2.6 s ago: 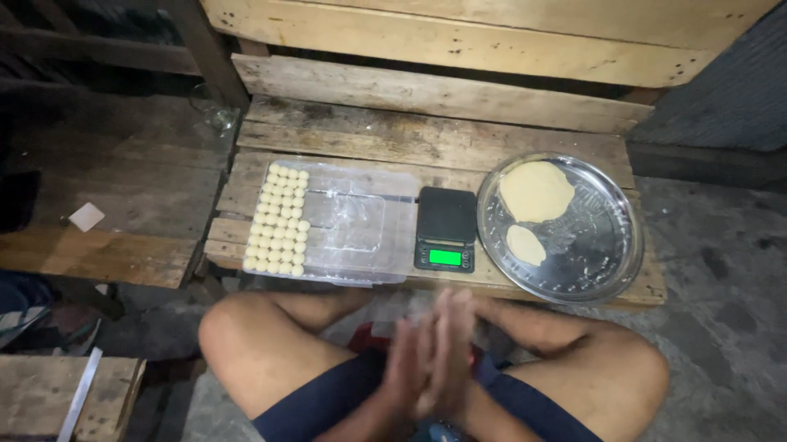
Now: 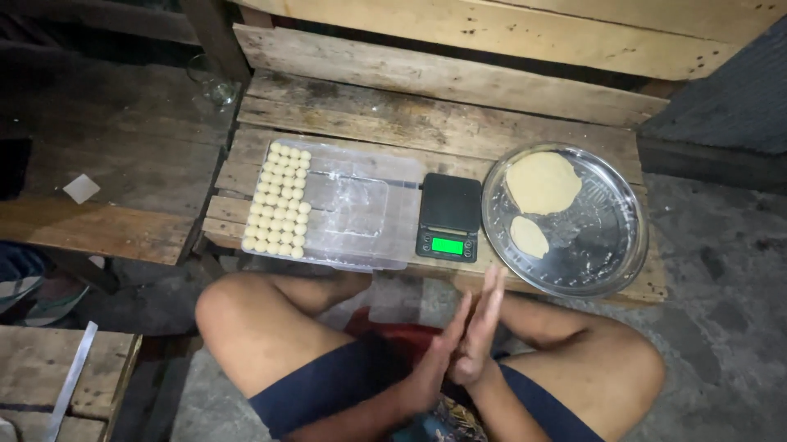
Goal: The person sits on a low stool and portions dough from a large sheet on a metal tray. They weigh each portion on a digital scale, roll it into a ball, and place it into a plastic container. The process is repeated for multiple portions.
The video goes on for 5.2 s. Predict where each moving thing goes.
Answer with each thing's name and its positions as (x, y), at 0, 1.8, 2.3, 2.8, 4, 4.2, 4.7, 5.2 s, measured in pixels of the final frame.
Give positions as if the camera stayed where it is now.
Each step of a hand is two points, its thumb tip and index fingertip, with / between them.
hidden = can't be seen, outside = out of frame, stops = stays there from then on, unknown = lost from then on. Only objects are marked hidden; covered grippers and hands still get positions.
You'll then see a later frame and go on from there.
left hand: (450, 331)/(464, 299) (453, 312)/(468, 290) (436, 305)/(447, 285) (429, 321)/(438, 302) (313, 188)/(312, 187) (313, 196)/(307, 195) (326, 202)/(300, 169) (323, 208)/(309, 185)
right hand: (453, 348)/(491, 294) (458, 326)/(474, 272) (434, 318)/(455, 279) (422, 350)/(430, 294) (524, 285)/(525, 271) (525, 284)/(525, 270) (520, 283)/(519, 268) (551, 276)/(561, 264)

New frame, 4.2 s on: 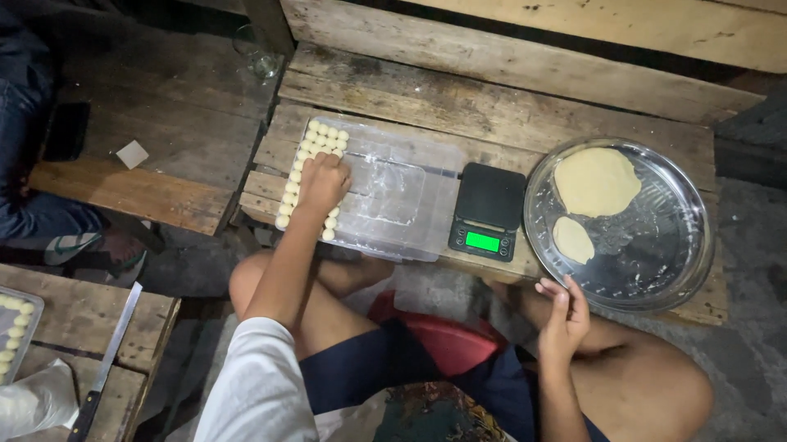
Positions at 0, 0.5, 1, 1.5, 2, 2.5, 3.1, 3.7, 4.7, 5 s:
small dough portion: hidden hidden hidden hidden hidden hidden hidden (605, 280) (656, 258) (599, 237)
left hand: (347, 178)/(341, 177) (359, 187)/(336, 151) (357, 192)/(345, 167) (474, 246)/(478, 222) (582, 283)/(594, 249) (590, 292)/(602, 245) (584, 283)/(595, 238) (592, 290)/(589, 238) (590, 286)/(597, 237) (556, 242)/(562, 225)
right hand: (564, 293)/(566, 278) (558, 291)/(559, 275) (593, 287)/(606, 275) (583, 249)/(604, 250) (582, 252)/(588, 259) (593, 258)/(598, 258) (584, 256)/(592, 256) (606, 280)/(603, 272) (713, 281)/(665, 256) (649, 278)/(608, 244)

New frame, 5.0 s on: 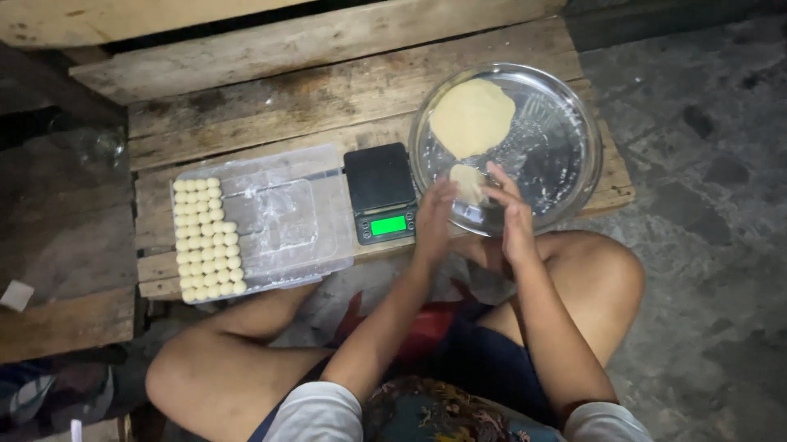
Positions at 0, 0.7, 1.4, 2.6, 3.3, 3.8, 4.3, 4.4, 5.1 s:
small dough portion: (473, 181) (380, 184) stops
left hand: (446, 199)/(447, 180) (388, 188)/(374, 173) (366, 184)/(366, 178) (453, 274)/(457, 257) (481, 223)/(487, 186) (455, 296)/(464, 271) (396, 315)/(405, 300) (401, 317)/(410, 296) (407, 327)/(408, 313)
right hand: (516, 208)/(479, 187) (457, 211)/(464, 185) (477, 202)/(483, 181) (486, 196)/(496, 185) (510, 193)/(506, 190) (468, 190)/(459, 187) (389, 186)/(389, 191) (383, 189)/(386, 188) (466, 213)/(480, 207)

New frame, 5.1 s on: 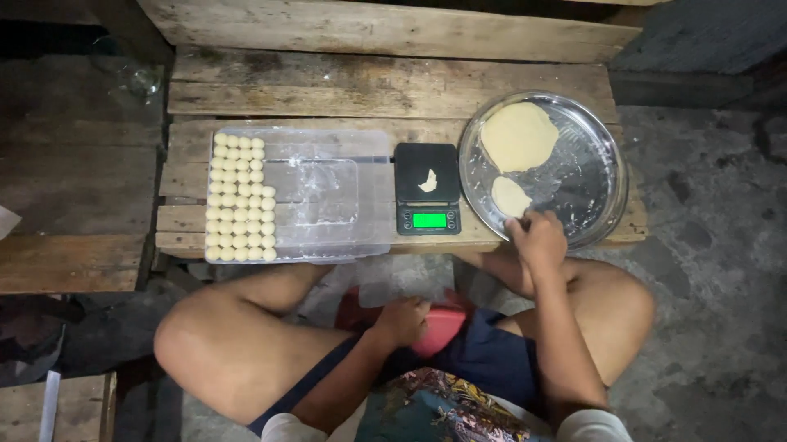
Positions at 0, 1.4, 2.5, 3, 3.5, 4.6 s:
right hand: (512, 219)/(524, 216) (530, 202)/(535, 185) (501, 185)/(510, 180) (521, 219)/(527, 218) (530, 219)/(529, 219) (459, 192)/(468, 180)

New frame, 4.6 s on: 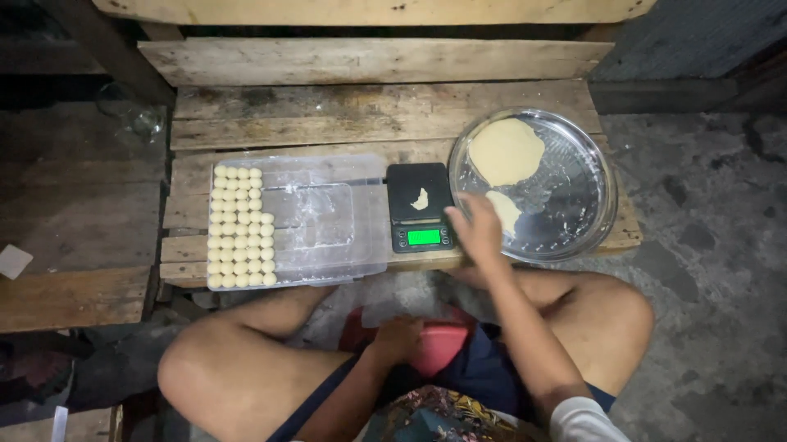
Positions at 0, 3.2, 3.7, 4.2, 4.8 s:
small dough portion: (421, 200) hidden hidden hidden (363, 290)
left hand: (421, 339)/(421, 324) (421, 354)/(455, 310) (408, 317)/(444, 272) (446, 332)/(458, 328) (343, 268)/(375, 263)
right hand: (451, 208)/(459, 197) (448, 316)/(455, 282) (406, 327)/(434, 285) (450, 334)/(460, 296) (359, 322)/(356, 280)

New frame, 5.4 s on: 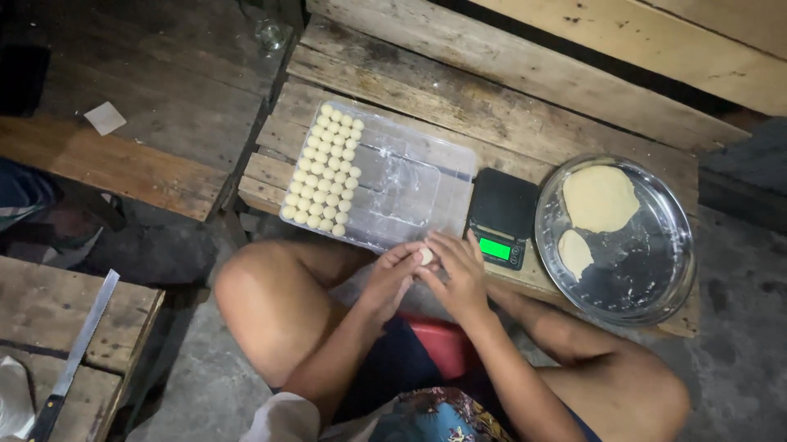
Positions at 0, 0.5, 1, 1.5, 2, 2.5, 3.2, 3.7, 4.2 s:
small dough portion: (424, 255) (404, 232) (363, 153) stops
left hand: (424, 252)/(432, 243) (389, 232)/(398, 225) (393, 236)/(406, 234) (400, 238)/(410, 236) (414, 256)/(418, 256) (448, 249)/(451, 252) (582, 339)/(589, 334) (593, 310)/(604, 297) (585, 296)/(590, 252)
right hand: (415, 269)/(425, 244) (395, 236)/(396, 223) (355, 156)/(357, 146) (349, 153)/(349, 143) (417, 221)/(425, 191) (590, 252)/(603, 245) (577, 242)/(601, 225) (578, 253)/(591, 249) (594, 253)/(597, 257)

